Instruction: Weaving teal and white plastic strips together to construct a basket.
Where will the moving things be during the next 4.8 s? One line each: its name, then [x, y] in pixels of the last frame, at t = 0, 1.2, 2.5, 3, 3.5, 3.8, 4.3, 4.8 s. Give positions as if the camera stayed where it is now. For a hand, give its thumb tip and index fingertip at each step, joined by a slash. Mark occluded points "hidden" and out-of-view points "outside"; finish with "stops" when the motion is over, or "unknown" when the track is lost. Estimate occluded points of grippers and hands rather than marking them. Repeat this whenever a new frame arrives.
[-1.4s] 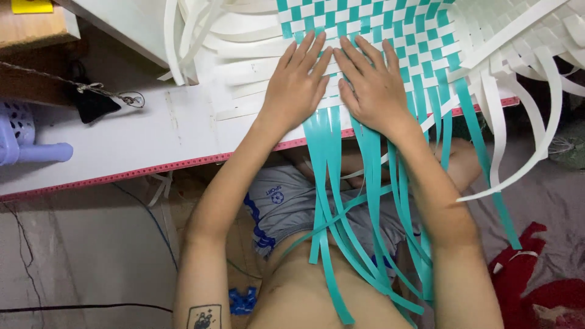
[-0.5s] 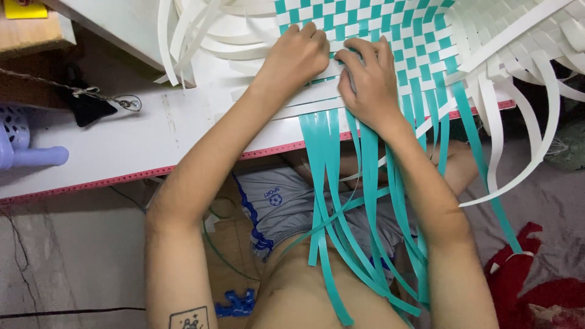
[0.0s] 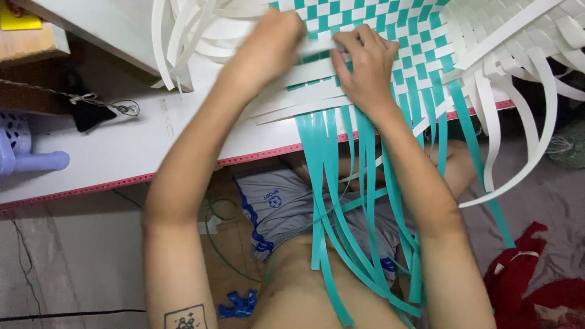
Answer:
teal and white woven basket: [407, 46] [408, 46] [404, 35] [405, 31] [405, 31] [404, 29] stops
white plastic strip: [315, 46] [408, 43] [355, 9] [330, 38] [334, 37] [328, 33] [312, 38] [319, 37]
left hand: [280, 31]/[300, 20] [330, 52]/[325, 49] [323, 44]/[322, 47] [316, 51]/[318, 48] [317, 51]/[320, 50] [317, 51]/[320, 47] [291, 49]/[292, 52] [310, 59]/[306, 60]
right hand: [337, 47]/[333, 40] [355, 40]/[344, 40] [362, 8]/outside [340, 40]/[341, 34] [352, 37]/[345, 40] [337, 43]/[332, 32] [332, 53]/[321, 32] [329, 51]/[332, 48]

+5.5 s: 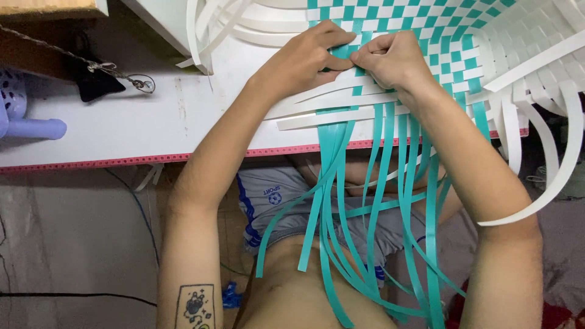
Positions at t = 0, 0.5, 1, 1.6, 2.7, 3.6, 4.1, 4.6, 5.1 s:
white plastic strip: [358, 50] [375, 76] [361, 56] [375, 66] [353, 53] [338, 54] [363, 37] [371, 37] [370, 35]
left hand: [340, 70]/[350, 64] [345, 58]/[339, 58] [338, 49]/[339, 54] [341, 50]/[348, 52] [326, 34]/[319, 48] [318, 52]/[317, 49] [322, 46]/[317, 56] [330, 59]/[319, 54] [335, 48]/[327, 55]
right hand: [353, 52]/[358, 60] [360, 52]/[360, 56] [357, 40]/[371, 68] [377, 43]/[377, 55] [377, 28]/[376, 37] [335, 58]/[342, 50] [347, 45]/[354, 44] [356, 42]/[358, 43] [354, 40]/[357, 42]

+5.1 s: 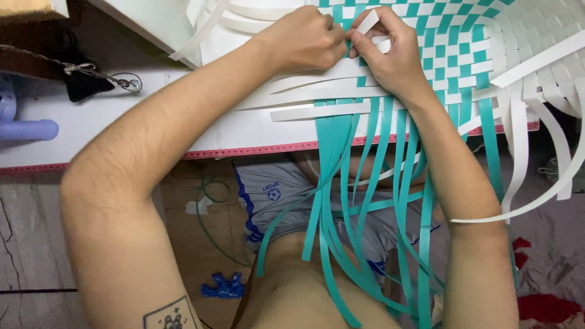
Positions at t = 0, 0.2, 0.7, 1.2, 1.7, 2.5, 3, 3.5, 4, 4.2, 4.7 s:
white plastic strip: [369, 25] [365, 25] [357, 29] [335, 35] [339, 43] [325, 42] [324, 42] [309, 48] [314, 48] [318, 47] [308, 34]
left hand: [333, 38]/[324, 46] [330, 28]/[324, 42] [322, 29]/[320, 39] [319, 36]/[318, 41] [324, 44]/[325, 41] [328, 47]/[319, 48] [313, 37]/[315, 38] [281, 29]/[278, 41] [303, 27]/[308, 34] [313, 27]/[311, 33] [281, 12]/[284, 18]
right hand: [352, 31]/[355, 33] [349, 32]/[351, 32] [345, 36]/[344, 29] [350, 31]/[337, 29] [355, 37]/[344, 35] [341, 39]/[337, 30] [341, 46]/[335, 33] [351, 49]/[351, 31] [344, 54]/[334, 42] [342, 60]/[334, 28] [352, 72]/[348, 51]

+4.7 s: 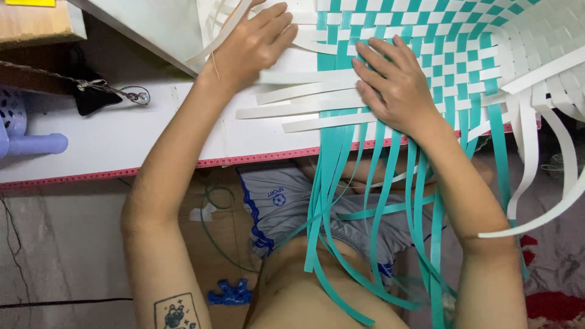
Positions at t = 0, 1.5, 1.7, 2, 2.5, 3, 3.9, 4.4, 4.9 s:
white plastic strip: [313, 46] [315, 50] [314, 49] [322, 36] [337, 6] [324, 30] [310, 31] [295, 34] [287, 43]
left hand: [286, 25]/[289, 31] [276, 32]/[289, 33] [278, 30]/[290, 31] [300, 25]/[309, 21] [298, 26]/[284, 1] [315, 41]/[306, 51] [312, 39]/[290, 59] [276, 39]/[282, 52] [253, 54]/[257, 58]
right hand: [357, 82]/[352, 62] [357, 75]/[368, 53] [351, 76]/[340, 54] [318, 66]/[330, 31] [347, 18]/[352, 46] [347, 24]/[363, 49] [342, 36]/[352, 53] [314, 28]/[331, 27] [326, 84]/[329, 46]

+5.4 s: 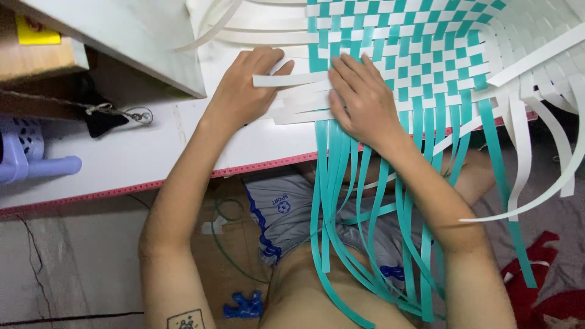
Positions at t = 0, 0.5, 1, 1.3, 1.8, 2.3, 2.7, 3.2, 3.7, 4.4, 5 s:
white plastic strip: [291, 51] [257, 61] stops
white plastic strip: [292, 80] [292, 80] [314, 78] [302, 79] [346, 77] [340, 72] [347, 69] [427, 37] [363, 70] [368, 69] [353, 74]
left hand: [288, 72]/[286, 62] [261, 78]/[276, 67] [330, 119]/[341, 97] [330, 117]/[338, 89] [336, 82]/[330, 71] [331, 65]/[321, 66] [346, 46]/[352, 46] [324, 62]/[322, 69] [330, 78]/[338, 75] [320, 90]/[342, 79] [321, 91]/[342, 78]
right hand: [331, 92]/[328, 69] [344, 103]/[345, 64] [379, 85]/[365, 75] [381, 102]/[373, 84] [379, 104]/[371, 84] [378, 102]/[370, 85] [336, 78]/[339, 65] [397, 33]/[405, 8] [368, 69]/[354, 22] [356, 64]/[370, 77] [359, 69]/[372, 82]

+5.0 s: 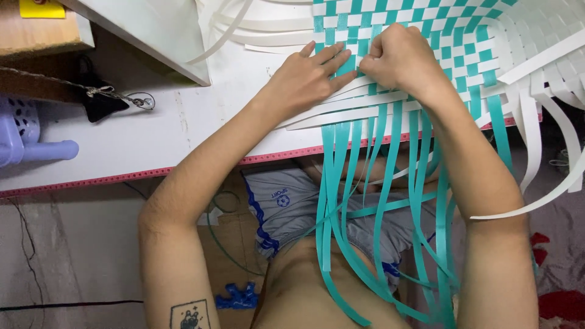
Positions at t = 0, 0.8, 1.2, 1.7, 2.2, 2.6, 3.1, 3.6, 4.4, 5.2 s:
white plastic strip: [364, 66] [360, 68] [359, 72] [354, 62] [340, 63] [340, 64] [340, 67] [335, 67] [314, 66] [316, 18]
left hand: [330, 83]/[352, 70] [331, 92]/[360, 73] [331, 92]/[341, 79] [340, 68]/[330, 77] [312, 72]/[317, 75] [308, 75]/[337, 76] [303, 78]/[341, 79] [312, 62]/[322, 59] [290, 45]/[280, 57] [306, 18]/[305, 10]
right hand: [370, 61]/[382, 75] [352, 57]/[357, 67] [357, 62]/[356, 73] [351, 54]/[361, 78] [345, 54]/[362, 73] [345, 59]/[359, 72] [360, 46]/[362, 60] [348, 52]/[352, 60] [353, 65]/[355, 63] [324, 20]/[313, 9]

